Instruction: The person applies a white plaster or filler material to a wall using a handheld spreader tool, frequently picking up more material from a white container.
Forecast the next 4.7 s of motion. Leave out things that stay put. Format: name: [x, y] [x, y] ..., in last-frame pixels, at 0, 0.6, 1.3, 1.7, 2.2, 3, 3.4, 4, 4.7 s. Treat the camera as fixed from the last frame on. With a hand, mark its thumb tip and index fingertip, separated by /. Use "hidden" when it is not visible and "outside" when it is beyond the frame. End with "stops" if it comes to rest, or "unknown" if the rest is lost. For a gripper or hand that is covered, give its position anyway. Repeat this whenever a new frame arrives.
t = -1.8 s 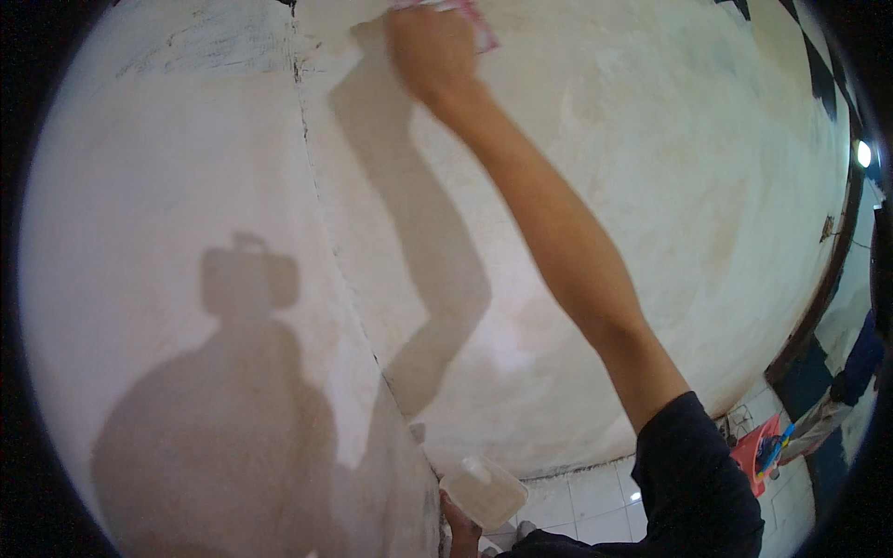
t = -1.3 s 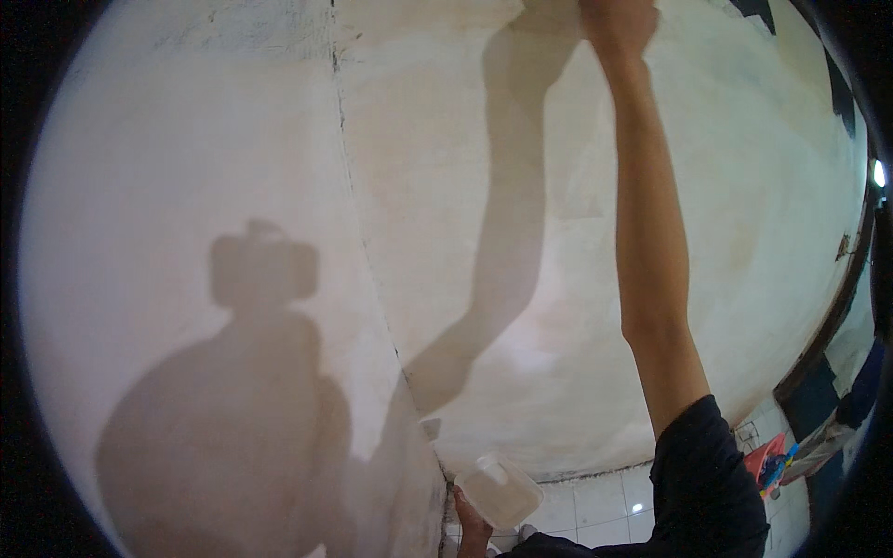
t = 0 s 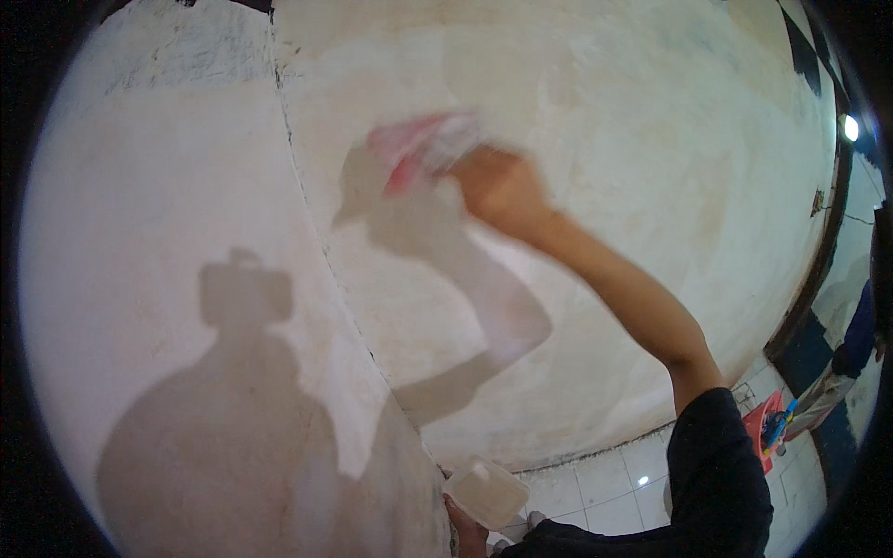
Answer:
red plastic spreader: [426, 145] [462, 154] [539, 415] [534, 446] [525, 461] [524, 452] [534, 459] [548, 111] [540, 135]
white plastic plaster container: [487, 494] [488, 492] [507, 482] [510, 477] [516, 479] [505, 495] [509, 516] [512, 504] [508, 507]
left hand: [443, 494]/[464, 477] [445, 490]/[467, 472] [462, 479]/[482, 462] [464, 469]/[488, 451] [471, 473]/[488, 459] [459, 495]/[476, 479] [457, 519]/[477, 503] [465, 507]/[486, 490] [462, 509]/[484, 489]
right hand: [476, 167]/[457, 155] [486, 208]/[468, 175] [557, 414]/[558, 410] [551, 441]/[553, 430] [540, 453]/[540, 443] [565, 449]/[543, 435] [566, 476]/[557, 442] [591, 71]/[594, 62] outside

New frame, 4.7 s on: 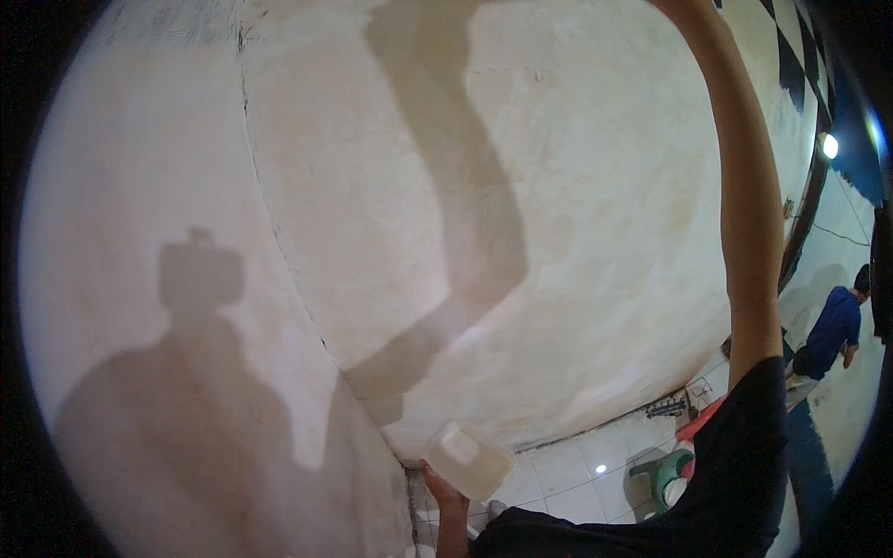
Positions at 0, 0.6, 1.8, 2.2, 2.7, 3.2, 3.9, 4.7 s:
red plastic spreader: [510, 73] [504, 88] hidden [557, 56] outside outside outside outside
right hand: outside [521, 63]/[528, 52] outside [572, 25]/[583, 21] outside outside outside outside

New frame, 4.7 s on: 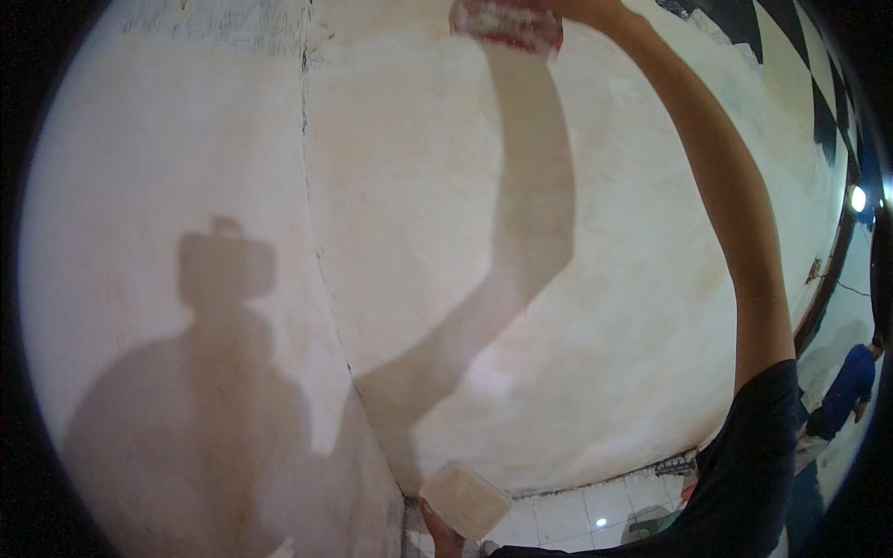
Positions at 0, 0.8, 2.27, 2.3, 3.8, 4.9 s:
red plastic spreader: [507, 22] [737, 83] [727, 101] [729, 107] [738, 181] [672, 428]
white plastic plaster container: [466, 499] [466, 502] [508, 515] [511, 511] [553, 522] [559, 527]
left hand: [418, 494]/[439, 478] [421, 490]/[444, 476] [471, 502]/[487, 487] [472, 501]/[489, 486] [520, 532]/[528, 514] [527, 530]/[536, 514]
right hand: outside [756, 85]/[762, 106] [736, 124]/[736, 113] [739, 136]/[738, 123] [748, 173]/[753, 175] [684, 429]/[678, 428]

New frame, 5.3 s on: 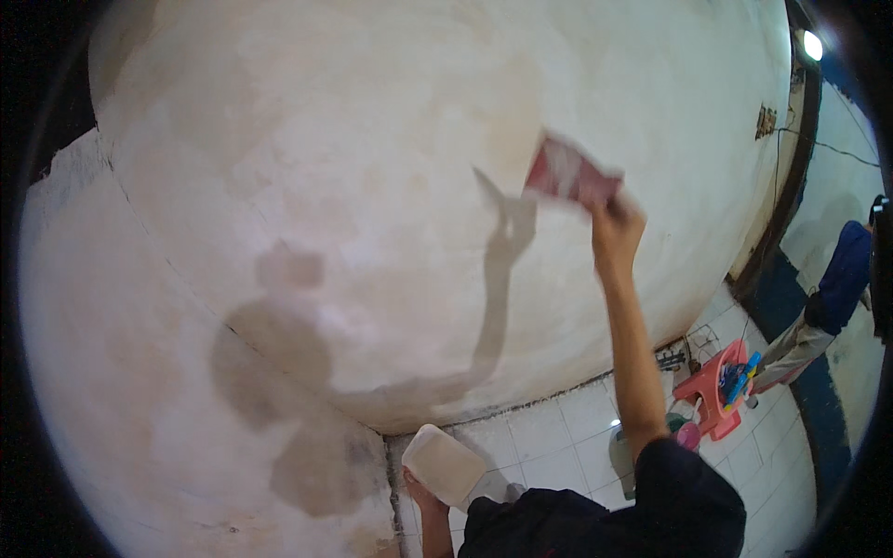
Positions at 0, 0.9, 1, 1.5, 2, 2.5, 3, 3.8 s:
red plastic spreader: [571, 173] [459, 420] [468, 445] [511, 484] [509, 509] [509, 515] [527, 498] [329, 302]
white plastic plaster container: [445, 465] [459, 479] [466, 481] [507, 493] [511, 502] [512, 515] [528, 493] [445, 446]
left hand: [403, 469]/[420, 452] [420, 480]/[436, 462] [428, 480]/[443, 461] [464, 491]/[486, 471] [469, 500]/[488, 482] [469, 517]/[486, 498] [479, 491]/[496, 472] [403, 464]/[415, 441]
right hand: [588, 196]/[586, 191] [472, 422]/[468, 416] [479, 446]/[479, 441] [514, 488]/[526, 479] [515, 508]/[521, 493] [515, 509]/[525, 499] [534, 492]/[542, 483] [349, 302]/[345, 292]

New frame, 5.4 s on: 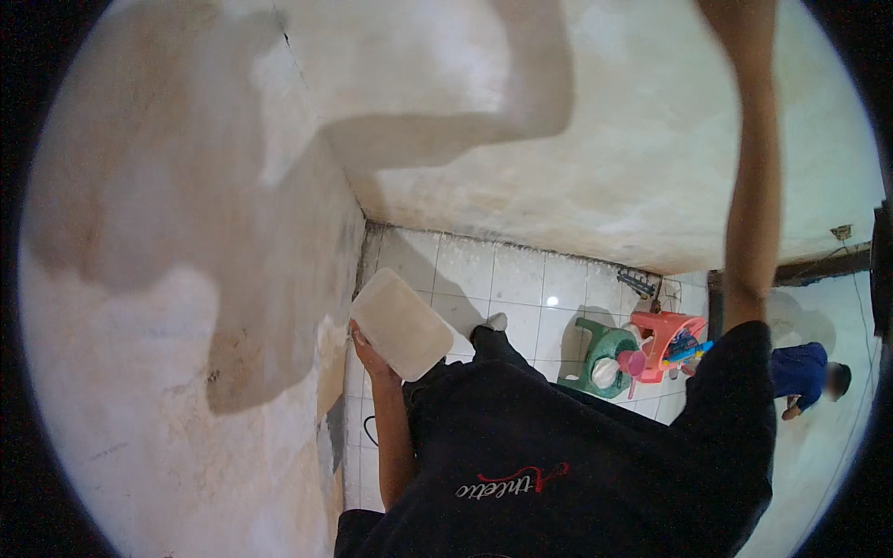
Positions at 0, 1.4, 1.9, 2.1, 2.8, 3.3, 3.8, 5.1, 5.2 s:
red plastic spreader: hidden outside outside [805, 81] [686, 207] [489, 285] [438, 319] [615, 322] [637, 321]
white plastic plaster container: [402, 324] [395, 315] [390, 312] [395, 314] [425, 297] [441, 308] [419, 317] [550, 317] [579, 314]
left hand: [354, 321]/[373, 304] [344, 316]/[364, 297] [342, 310]/[361, 290] [347, 309]/[367, 291] [381, 279]/[404, 268] [397, 279]/[427, 267] [374, 304]/[399, 294] [522, 309]/[534, 298] [554, 304]/[569, 292]
right hand: outside [716, 6]/outside [754, 5]/[767, 15] [811, 98]/[809, 114] [709, 236]/[717, 234] [517, 312]/[527, 307] [462, 336]/[464, 323] [632, 325]/[632, 319] [654, 324]/[654, 319]

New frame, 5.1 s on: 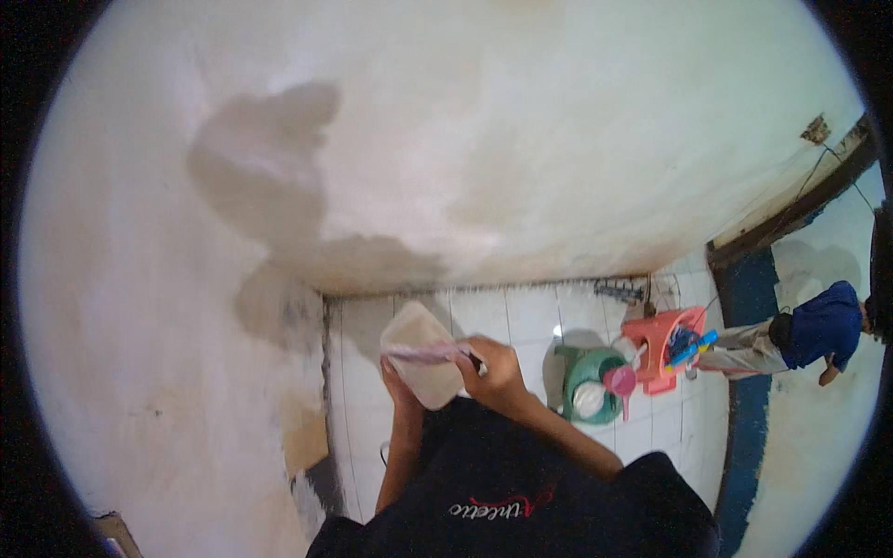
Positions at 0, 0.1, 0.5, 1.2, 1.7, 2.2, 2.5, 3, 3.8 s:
red plastic spreader: [426, 353] [461, 347] [543, 313] [534, 308] [528, 299] [608, 255] [642, 232] [642, 262] [612, 244]
white plastic plaster container: [423, 357] [450, 348] [519, 344] [507, 335] [504, 327] [570, 298] [597, 275] [600, 271] [581, 269]
left hand: [383, 353]/[402, 340] [409, 343]/[434, 328] [481, 321]/[506, 304] [467, 305]/[499, 291] [464, 302]/[492, 284] [563, 284]/[550, 262] [549, 250]/[576, 239] [556, 247]/[576, 238] [544, 265]/[555, 252]
right hand: [457, 353]/[454, 346] [496, 345]/[496, 340] [575, 332]/[570, 323] [562, 325]/[559, 318] [556, 312]/[555, 303] [637, 274]/[632, 270] [670, 249]/[665, 240] [675, 274]/[662, 253] [622, 256]/[625, 250]

